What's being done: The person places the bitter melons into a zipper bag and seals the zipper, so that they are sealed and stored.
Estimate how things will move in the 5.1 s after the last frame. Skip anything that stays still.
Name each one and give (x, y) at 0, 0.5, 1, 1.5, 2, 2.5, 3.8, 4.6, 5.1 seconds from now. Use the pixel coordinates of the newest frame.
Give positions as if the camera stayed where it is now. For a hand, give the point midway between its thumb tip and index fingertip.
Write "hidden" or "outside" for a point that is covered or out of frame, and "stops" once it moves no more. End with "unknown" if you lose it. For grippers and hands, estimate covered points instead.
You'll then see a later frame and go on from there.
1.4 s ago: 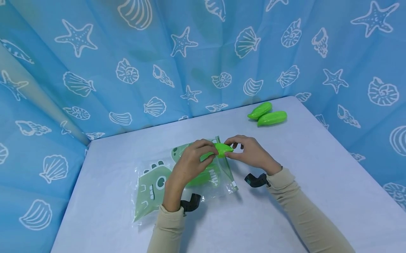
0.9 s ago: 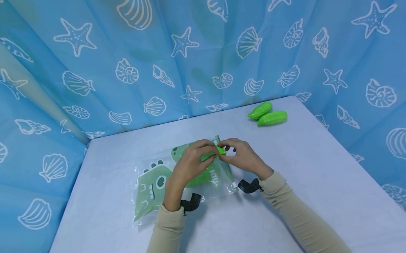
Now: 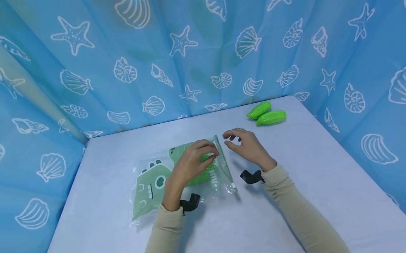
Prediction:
green bitter melon: (271, 118) (271, 118) (269, 118) (270, 119) (275, 118) (269, 117) (231, 141) (218, 151) (223, 161)
right hand: (227, 139) (255, 114) (272, 114) (276, 117) (282, 119) (276, 119) (238, 141) (222, 149) (230, 151)

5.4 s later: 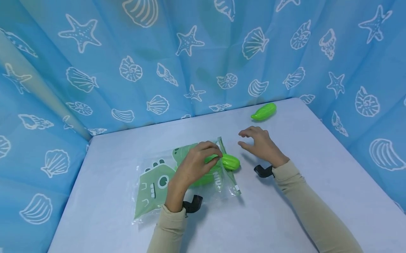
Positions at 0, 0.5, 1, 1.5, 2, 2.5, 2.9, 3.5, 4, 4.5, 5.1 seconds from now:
green bitter melon: (264, 112) (264, 112) (264, 113) (264, 113) (270, 111) (279, 112) (273, 114) (271, 117) (268, 119) (267, 119) (262, 121)
right hand: (241, 140) (262, 124) (271, 111) (269, 109) (274, 112) (281, 116) (277, 117) (276, 120) (273, 122) (272, 123) (268, 124)

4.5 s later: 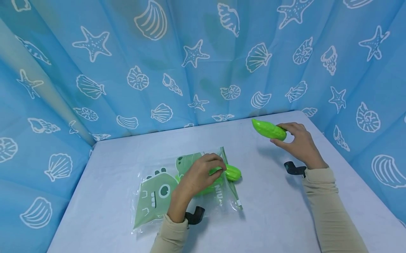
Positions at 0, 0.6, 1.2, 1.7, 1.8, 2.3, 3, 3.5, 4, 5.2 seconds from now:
green bitter melon: (269, 130) (265, 132) (261, 137) (255, 141) (253, 142) (250, 150) (257, 162) (246, 169) (236, 170) (220, 170)
right hand: (274, 133) (270, 135) (267, 139) (263, 143) (261, 144) (257, 151) (264, 163) (254, 168) (244, 170) (225, 168)

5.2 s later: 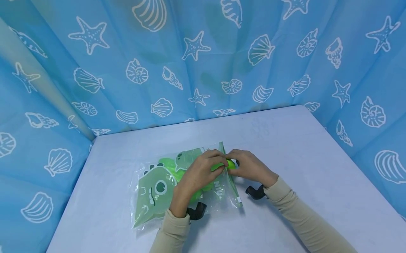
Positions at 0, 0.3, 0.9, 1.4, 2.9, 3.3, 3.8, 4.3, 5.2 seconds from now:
clear zipper bag with green dinosaur print: (185, 187) (185, 187) (185, 187) (184, 186) (208, 177) (205, 166) (209, 161) (209, 154) (213, 152)
green bitter melon: (221, 166) (217, 167) (215, 168) (211, 166) hidden hidden hidden hidden hidden
left hand: (229, 166) (229, 165) (230, 166) (226, 163) (191, 149) (176, 141) (181, 152) (161, 140) (162, 146)
right hand: (226, 163) (225, 162) (224, 162) (232, 149) (243, 139) (248, 125) (259, 119) (264, 119) (270, 110)

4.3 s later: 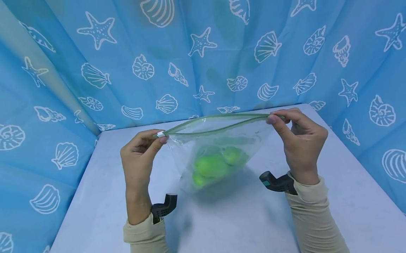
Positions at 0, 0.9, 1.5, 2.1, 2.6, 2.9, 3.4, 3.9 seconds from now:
clear zipper bag with green dinosaur print: (216, 150) (220, 148) (220, 151) (220, 158) (220, 157) (222, 154) stops
left hand: (168, 135) (169, 141) (175, 137) stops
right hand: (271, 116) (278, 106) (237, 122) (182, 139) (198, 135) (208, 132) (225, 131) (240, 129)

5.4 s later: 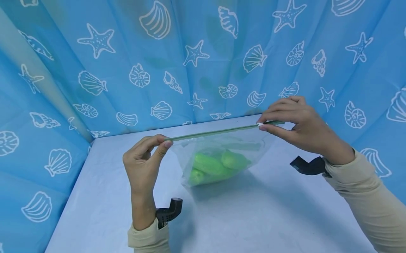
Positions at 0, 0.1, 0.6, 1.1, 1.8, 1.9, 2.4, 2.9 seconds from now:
right hand: (263, 129) (264, 128) (270, 128) (275, 127) (277, 128) (265, 143) (243, 167) unknown

